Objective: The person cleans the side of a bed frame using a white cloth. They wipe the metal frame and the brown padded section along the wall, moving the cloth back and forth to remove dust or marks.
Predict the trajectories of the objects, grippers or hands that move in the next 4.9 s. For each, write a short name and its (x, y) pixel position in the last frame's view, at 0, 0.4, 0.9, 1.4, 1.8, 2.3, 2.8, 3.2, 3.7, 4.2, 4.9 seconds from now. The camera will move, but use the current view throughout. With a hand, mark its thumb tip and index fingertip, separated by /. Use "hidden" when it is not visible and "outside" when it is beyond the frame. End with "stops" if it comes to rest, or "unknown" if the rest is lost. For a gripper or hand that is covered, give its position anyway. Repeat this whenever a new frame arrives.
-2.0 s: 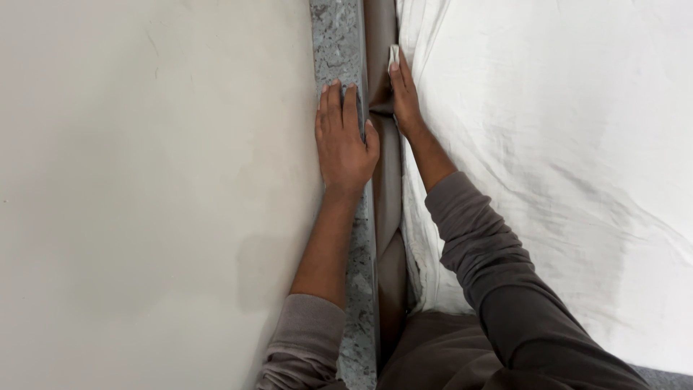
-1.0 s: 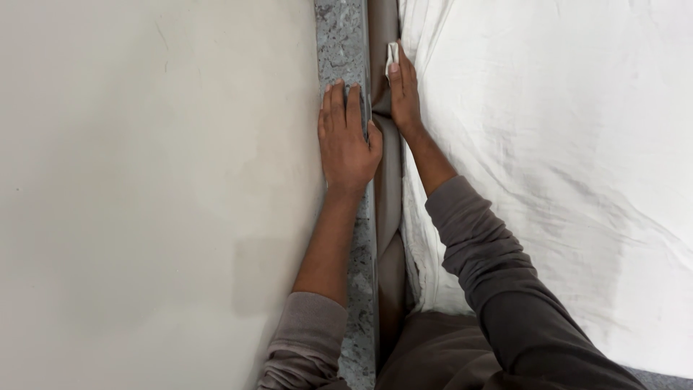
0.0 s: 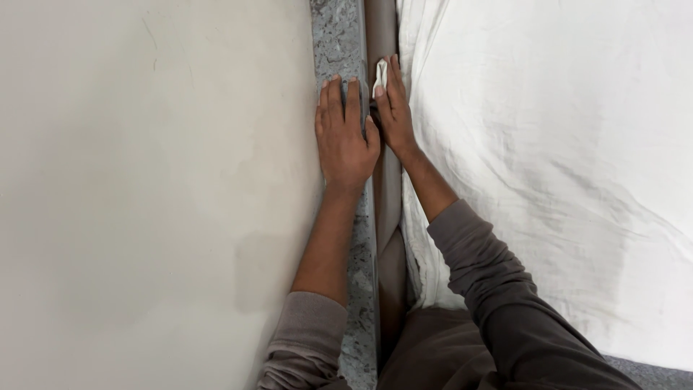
small white cloth: (380, 76) (381, 60) (394, 86) (387, 101) (379, 113) (381, 109) (390, 115) (391, 128) (393, 138) (393, 147) (408, 148)
left hand: (366, 117)/(351, 80) (364, 116)/(349, 78) (363, 112)/(350, 75) (360, 115)/(344, 76) (362, 112)/(347, 74) (363, 110)/(349, 73) (364, 110)/(350, 71) stops
right hand: (379, 86)/(385, 57) (383, 71)/(390, 42) (396, 92)/(390, 85) (384, 100)/(390, 93) (379, 131)/(379, 108) (383, 115)/(379, 102) (392, 122)/(394, 105) (393, 138)/(395, 121) (392, 148)/(397, 126) (395, 155)/(396, 133) (416, 145)/(418, 127)

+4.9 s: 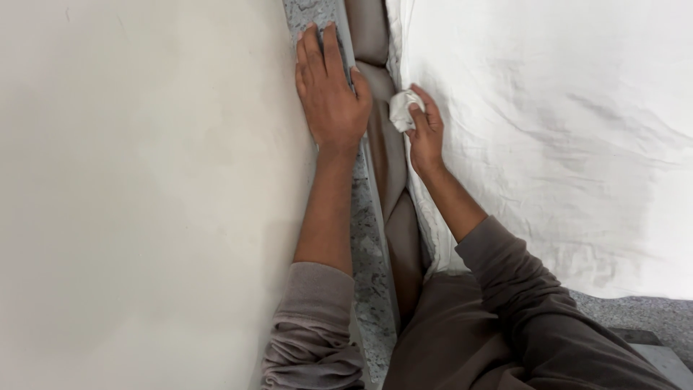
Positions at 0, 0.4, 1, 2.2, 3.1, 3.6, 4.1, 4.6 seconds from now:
small white cloth: (404, 109) (383, 111) (379, 103) (380, 119) (376, 138) (380, 159) (388, 150) (390, 140)
left hand: (348, 69)/(327, 24) (347, 67)/(327, 22) (349, 65)/(327, 22) (350, 61)/(329, 19) (351, 163)/(348, 134) (353, 164)/(349, 132) (356, 164)/(350, 132) (366, 156)/(348, 129)
right hand: (412, 104)/(412, 85) (385, 119)/(385, 93) (381, 111)/(375, 90) (378, 122)/(380, 92) (371, 155)/(368, 128) (375, 176)/(372, 153) (386, 160)/(386, 134) (389, 148)/(390, 125)

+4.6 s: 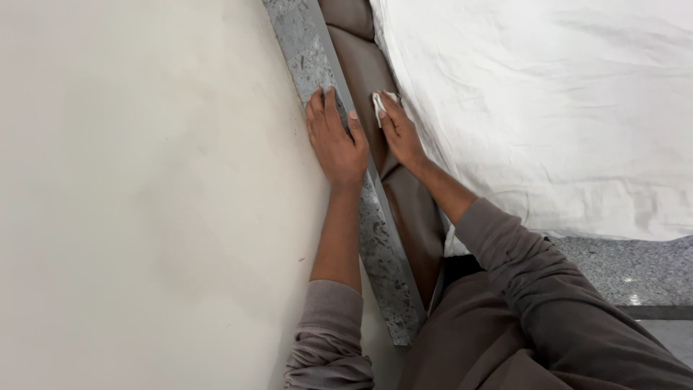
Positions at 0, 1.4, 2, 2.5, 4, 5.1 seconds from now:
small white cloth: (381, 106) (389, 114) (395, 121) (404, 126) (403, 123) (396, 130)
left hand: (348, 112)/(329, 89) (355, 129)/(331, 90) stops
right hand: (381, 113)/(380, 92) (389, 118)/(392, 101) (395, 127)/(397, 109) (401, 128)/(404, 106) (406, 137)/(402, 120) (405, 149)/(393, 123)

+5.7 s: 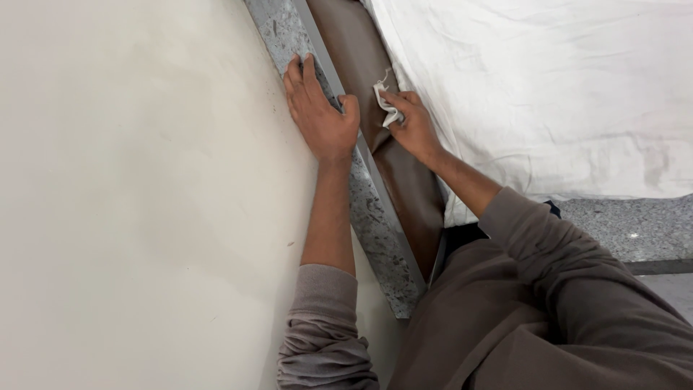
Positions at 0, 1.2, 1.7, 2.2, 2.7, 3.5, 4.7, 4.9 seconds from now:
small white cloth: (387, 105) (384, 120) (381, 142) (392, 156) (398, 177) (389, 168) (394, 158) (400, 158)
left hand: (338, 98)/(307, 54) (340, 97)/(307, 55) (337, 95)/(308, 53) (337, 100)/(324, 73) (360, 151)/(345, 124) (360, 162)/(345, 125) stops
right hand: (394, 123)/(381, 89) (394, 139)/(377, 106) (390, 155)/(380, 150) (402, 170)/(387, 164) (406, 194)/(391, 178) (402, 182)/(387, 168) (404, 172)/(391, 155) (409, 173)/(396, 154)

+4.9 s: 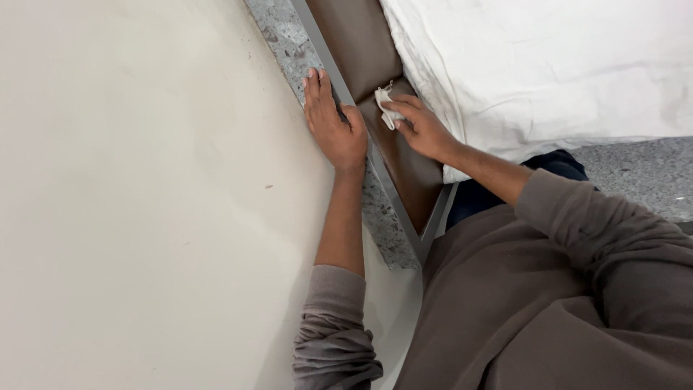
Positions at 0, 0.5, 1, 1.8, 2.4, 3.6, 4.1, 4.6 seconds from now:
small white cloth: (387, 107) (389, 107) (386, 105) (394, 110) (396, 109) (403, 104) (406, 100) (417, 106)
right hand: (397, 123)/(382, 104) (398, 122)/(383, 103) (396, 120)/(380, 101) (403, 125)/(388, 107) (405, 125)/(390, 105) (414, 119)/(399, 100) (416, 114)/(403, 94) (426, 117)/(413, 100)

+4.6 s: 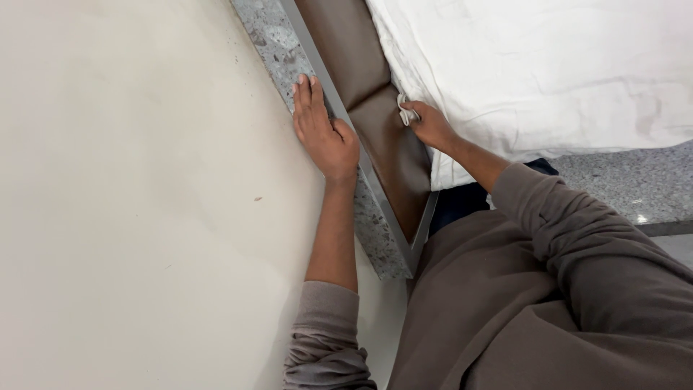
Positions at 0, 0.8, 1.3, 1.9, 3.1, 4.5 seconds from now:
small white cloth: (406, 110) (415, 127) (412, 122) (407, 126) (405, 132) (396, 146)
left hand: (329, 123)/(313, 78) (330, 123)/(313, 78) (328, 123)/(313, 79) (327, 123)/(314, 79) (351, 149)/(334, 124) (357, 182)/(344, 160)
right hand: (415, 122)/(402, 105) (422, 139)/(412, 120) (416, 136)/(408, 112) (412, 141)/(403, 118) (409, 146)/(403, 126) (404, 159)/(392, 139)

